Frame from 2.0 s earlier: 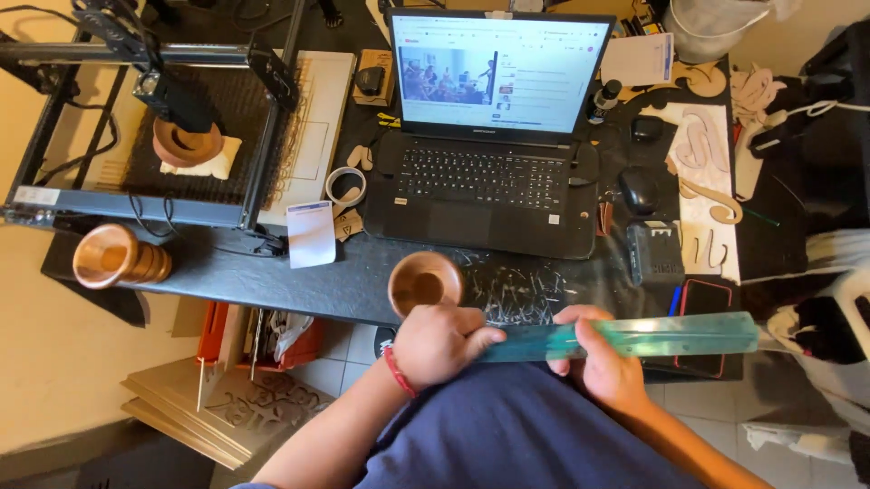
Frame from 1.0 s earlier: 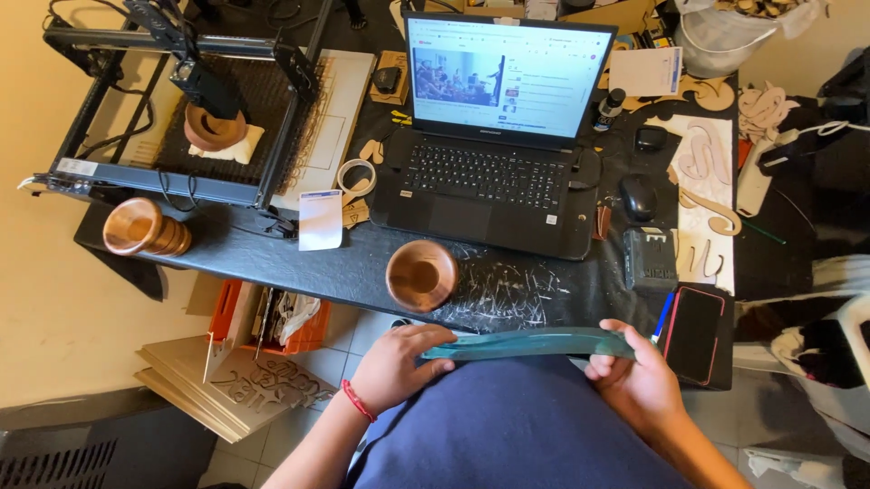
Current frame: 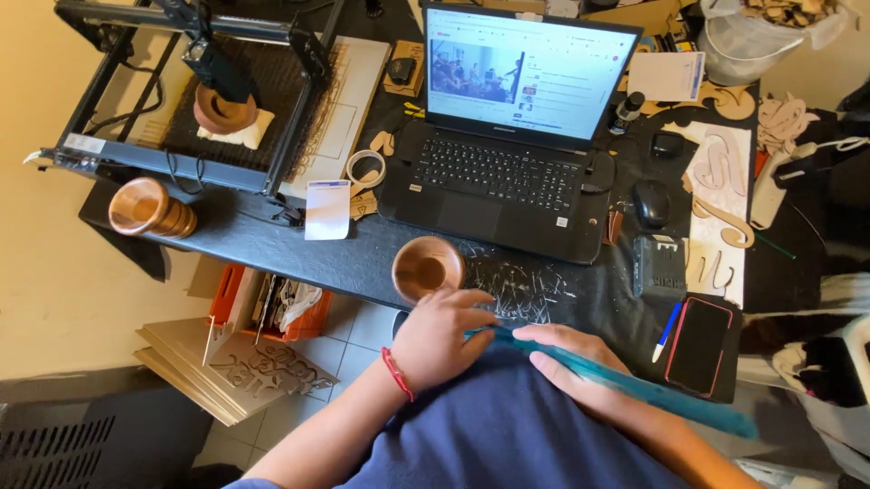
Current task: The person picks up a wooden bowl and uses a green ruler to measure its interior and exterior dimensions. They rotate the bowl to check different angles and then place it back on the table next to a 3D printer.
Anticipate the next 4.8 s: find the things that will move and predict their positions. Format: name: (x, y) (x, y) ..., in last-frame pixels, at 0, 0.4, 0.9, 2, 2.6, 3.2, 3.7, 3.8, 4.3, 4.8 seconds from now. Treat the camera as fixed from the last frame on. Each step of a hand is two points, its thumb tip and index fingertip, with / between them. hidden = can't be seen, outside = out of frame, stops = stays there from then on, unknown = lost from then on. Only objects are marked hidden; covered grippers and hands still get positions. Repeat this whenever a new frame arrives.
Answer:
translucent green ruler: (614, 379) (624, 396) (639, 373) (609, 341) (533, 312) (491, 328) (556, 352) (560, 353) (494, 314) (490, 313)
left hand: (493, 334)/(500, 324) (528, 346)/(488, 348) (539, 358)/(490, 355) (416, 322)/(409, 319) (409, 284)/(408, 260) (398, 290)/(400, 300) (401, 301)/(399, 318) (403, 304)/(401, 321) (402, 297)/(400, 306) (401, 295)/(400, 303)
right hand: (538, 355)/(519, 334) (538, 358)/(526, 330) (574, 366)/(565, 332) (605, 334)/(584, 323) (529, 307)/(524, 296) (498, 329)/(495, 318) (570, 345)/(562, 338) (574, 344)/(566, 338) (498, 318)/(497, 308) (496, 316)/(493, 306)

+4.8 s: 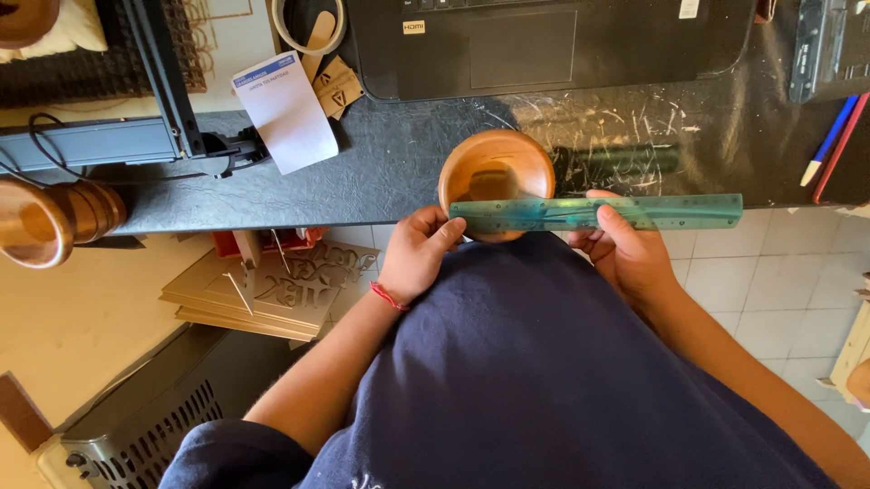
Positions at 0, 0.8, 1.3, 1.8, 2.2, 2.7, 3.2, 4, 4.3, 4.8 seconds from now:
translucent green ruler: (595, 213) (589, 212) (592, 214) (593, 213) (593, 213) (591, 213) (589, 209) (592, 208) (583, 235) (455, 208)
left hand: (459, 221)/(459, 230) (459, 222)/(457, 232) (459, 222)/(458, 231) (462, 225)/(460, 231) (463, 228)/(459, 232) (461, 223)/(460, 229) (459, 221)/(459, 231) (463, 222)/(462, 230) (444, 242)/(437, 258) outside/(0, 290)
right hand: (604, 213)/(590, 193) (602, 211)/(586, 194) (604, 212)/(588, 195) (603, 211)/(588, 194) (604, 212)/(589, 195) (602, 211)/(588, 194) (588, 217)/(577, 197) (588, 218)/(577, 200) (606, 247)/(599, 218) (492, 198)/(476, 204)

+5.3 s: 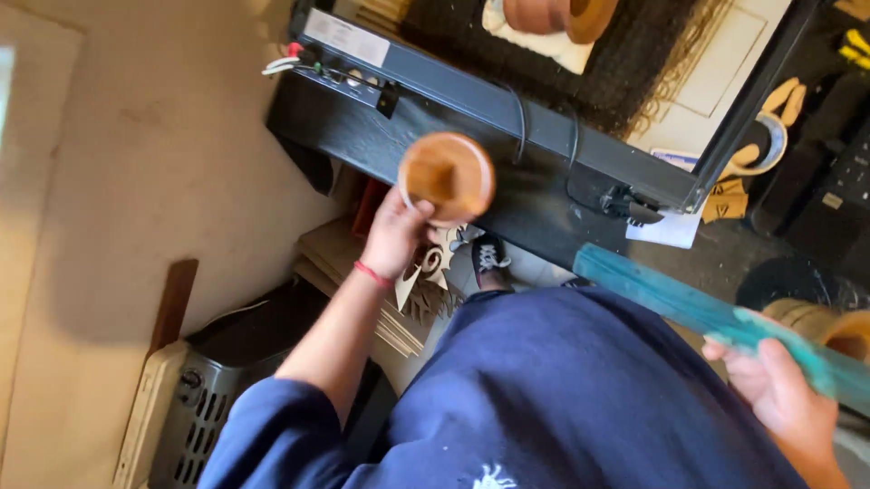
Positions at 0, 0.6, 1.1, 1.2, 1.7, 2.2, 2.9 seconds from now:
translucent green ruler: (707, 316) (610, 276) (604, 272) (603, 272) (599, 272) stops
smaller wooden bowl: (446, 178) (527, 209) (533, 199) stops
left hand: (434, 204)/(433, 183) (510, 265)/(493, 209) (480, 242)/(475, 223) stops
right hand: (766, 341)/(741, 317) (638, 291)/(595, 308) (620, 280)/(584, 300) (619, 279)/(583, 300) (624, 285)/(585, 304) (620, 289)/(584, 305) (614, 291)/(585, 301)

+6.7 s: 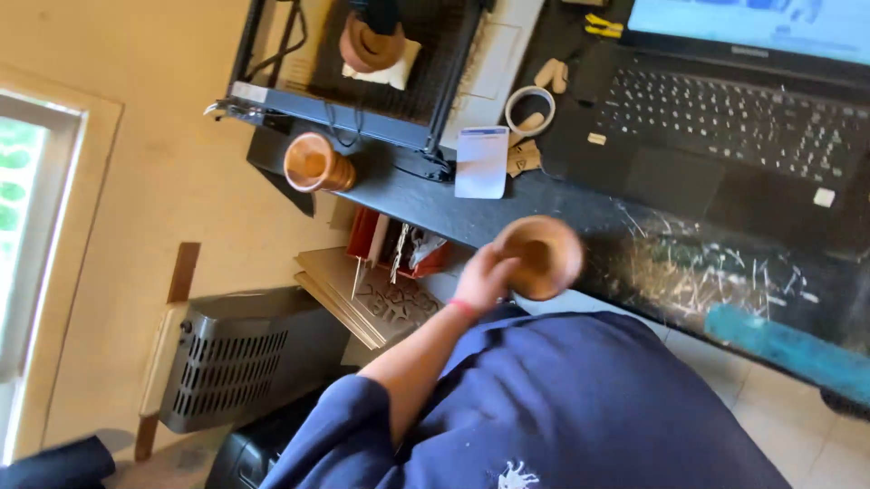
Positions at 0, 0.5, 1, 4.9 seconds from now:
translucent green ruler: hidden hidden (639, 274) (531, 249)
larger wooden bowl: (538, 257) (362, 198) (355, 189) (347, 195)
left hand: (518, 259)/(508, 254) (350, 209)/(349, 210) (332, 198)/(344, 191) unknown

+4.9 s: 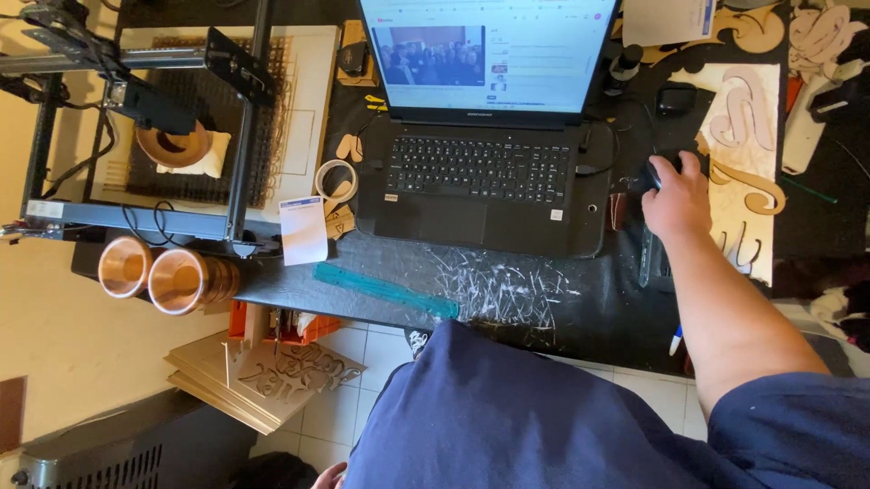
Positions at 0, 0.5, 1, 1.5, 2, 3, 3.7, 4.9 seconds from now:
right hand: (654, 191)/(655, 157) (653, 190)/(655, 157) (651, 191)/(654, 159) (642, 188)/(652, 153) stops

